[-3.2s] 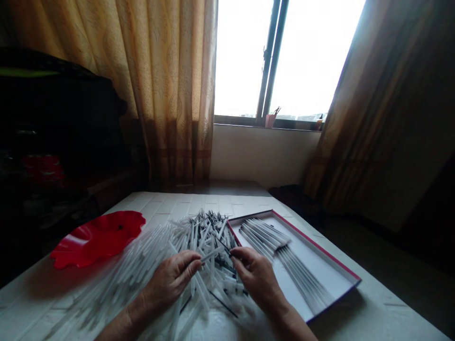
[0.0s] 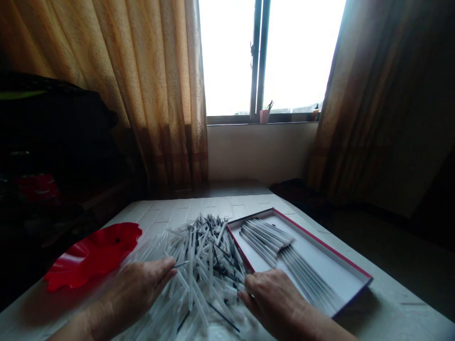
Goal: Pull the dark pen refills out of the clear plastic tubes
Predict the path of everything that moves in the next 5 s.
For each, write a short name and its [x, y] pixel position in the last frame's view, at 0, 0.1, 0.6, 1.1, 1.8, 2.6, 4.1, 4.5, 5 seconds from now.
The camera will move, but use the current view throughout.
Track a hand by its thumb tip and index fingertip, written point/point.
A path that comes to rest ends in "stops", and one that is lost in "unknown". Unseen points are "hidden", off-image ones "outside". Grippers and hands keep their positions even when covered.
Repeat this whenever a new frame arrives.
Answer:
clear plastic tube: [178, 265] [185, 250] [185, 222] [182, 225] hidden hidden hidden hidden hidden
dark pen refill: [240, 282] [240, 282] [247, 276] [254, 274] [267, 245] hidden hidden hidden hidden
clear plastic tube: hidden hidden hidden hidden hidden [206, 271] [217, 282] [217, 276] [218, 273]
left hand: [181, 268]/[174, 270] [189, 251]/[186, 260] [187, 209]/[189, 208] [188, 210]/[188, 210] [181, 255]/[182, 244] [195, 276]/[200, 261] [202, 288]/[198, 312] [199, 287]/[197, 302] [201, 283]/[201, 295]
right hand: [243, 290]/[252, 302] [241, 287]/[248, 293] [245, 274]/[249, 289] [249, 270]/[253, 284] [272, 252]/[271, 256] [235, 294]/[229, 299] [232, 274]/[228, 272] [233, 268]/[232, 267] [240, 264]/[235, 261]

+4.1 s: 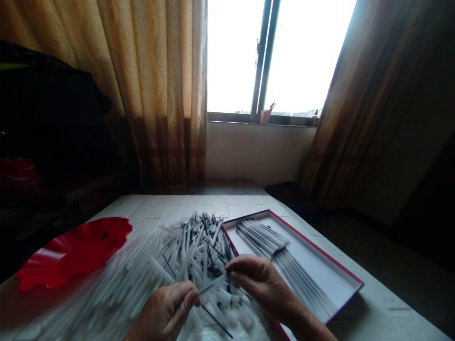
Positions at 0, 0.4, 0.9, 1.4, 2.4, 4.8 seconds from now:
clear plastic tube: [211, 284] [212, 278] [213, 275] [213, 279] [180, 282] [165, 251]
left hand: [196, 291]/[189, 316] [192, 289]/[189, 305] [195, 286]/[193, 297] [198, 293]/[198, 293] [180, 267]/[180, 268] [176, 246]/[174, 238]
right hand: [228, 277]/[223, 274] [229, 271]/[228, 269] [236, 266]/[231, 263] [248, 276]/[242, 277] [245, 263]/[238, 268] [237, 271]/[235, 278]

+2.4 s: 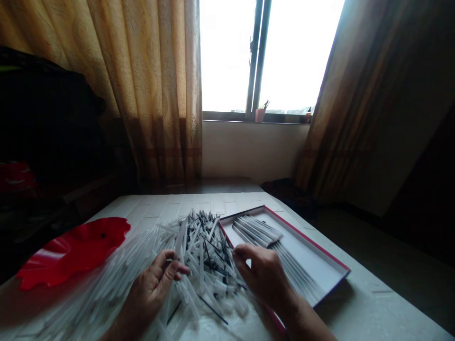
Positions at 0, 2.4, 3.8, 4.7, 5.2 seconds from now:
clear plastic tube: [178, 275] [164, 248] hidden hidden hidden
bunch of grey dark-tipped refills: [256, 231] [256, 231] [256, 231] [248, 229] [246, 222]
left hand: [177, 260]/[178, 262] [175, 243]/[172, 235] [179, 249]/[191, 247] [169, 267]/[175, 254] [173, 269]/[180, 257]
right hand: [239, 255]/[233, 260] [233, 264]/[231, 270] [280, 226]/[274, 222] [250, 231]/[251, 223] [244, 225]/[244, 219]

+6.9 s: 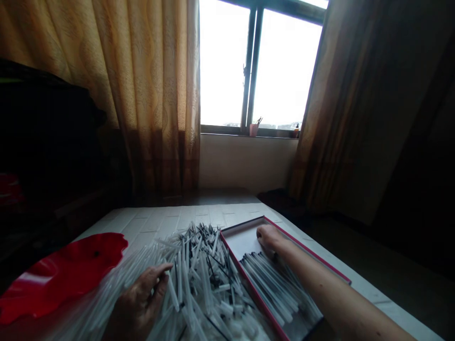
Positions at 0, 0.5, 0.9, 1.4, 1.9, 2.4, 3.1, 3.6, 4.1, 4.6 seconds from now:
translucent tube with dark tip: hidden hidden hidden hidden hidden hidden [207, 234] [191, 236] [175, 280] [184, 271]
left hand: [168, 282]/[172, 269] [164, 278]/[167, 266] [167, 282]/[171, 269] [169, 284]/[174, 271] [174, 287]/[179, 275] [180, 289]/[184, 275] [174, 285]/[181, 269] [178, 286]/[183, 272] [166, 277]/[173, 276] [169, 272]/[166, 259]
right hand: [253, 238]/[253, 233] [251, 238]/[251, 233] [269, 261]/[270, 256] [267, 268]/[269, 271] [270, 283]/[272, 286] [232, 301]/[234, 318] [216, 215]/[214, 220] [208, 231]/[208, 230] [205, 273]/[202, 290] [206, 274]/[206, 294]

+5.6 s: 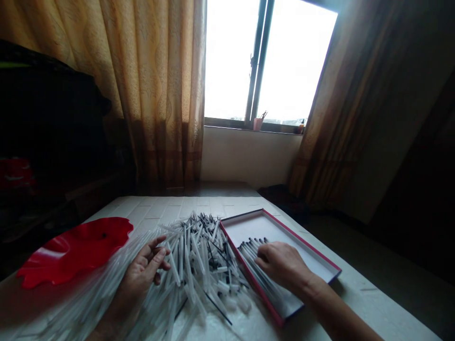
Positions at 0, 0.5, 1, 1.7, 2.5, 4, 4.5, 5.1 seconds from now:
translucent tube with dark tip: [252, 256] [243, 247] hidden hidden hidden hidden hidden hidden
clear tube with dark refill: hidden hidden [191, 291] [203, 288] [201, 275] [198, 262] [199, 262] [201, 255]
left hand: [169, 249]/[164, 238] [175, 254]/[173, 247] [191, 275]/[193, 282] [204, 298]/[185, 308] [196, 285]/[185, 298] [182, 273]/[182, 269] [181, 272]/[181, 268] [179, 265]/[178, 271]
right hand: [258, 257]/[260, 265] [254, 260]/[252, 265] [199, 296]/[198, 307] [206, 275]/[208, 284] [215, 260]/[212, 263] [226, 250]/[221, 252] [227, 250]/[222, 251] [228, 247]/[224, 249]

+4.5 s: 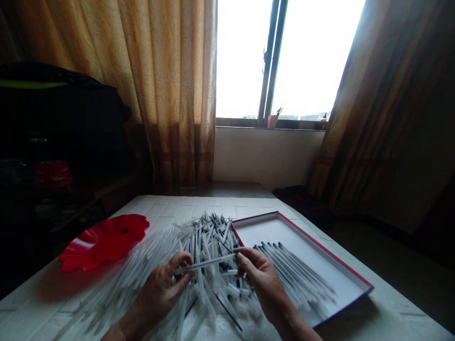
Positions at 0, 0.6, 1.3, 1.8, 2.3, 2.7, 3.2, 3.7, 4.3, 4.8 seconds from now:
clear tube with dark refill: [208, 262] [211, 255] [211, 266] [185, 290] [188, 295] [187, 299] [199, 287] [198, 278] [216, 288] [211, 300]
left hand: [192, 271]/[191, 267] [189, 264]/[189, 269] [193, 267]/[192, 268] [187, 263]/[193, 275] [194, 260]/[194, 273] [195, 264]/[197, 268] [202, 277]/[205, 275] [191, 258]/[199, 259] [212, 293]/[212, 299] [196, 308]/[188, 330]
right hand: [236, 252]/[232, 253] [238, 250]/[234, 251] [229, 261]/[227, 263] [213, 291]/[211, 301] [206, 309]/[205, 317] [212, 295]/[208, 300] [203, 313]/[199, 308] [209, 307]/[211, 325] [220, 264]/[230, 292] [219, 277]/[236, 313]

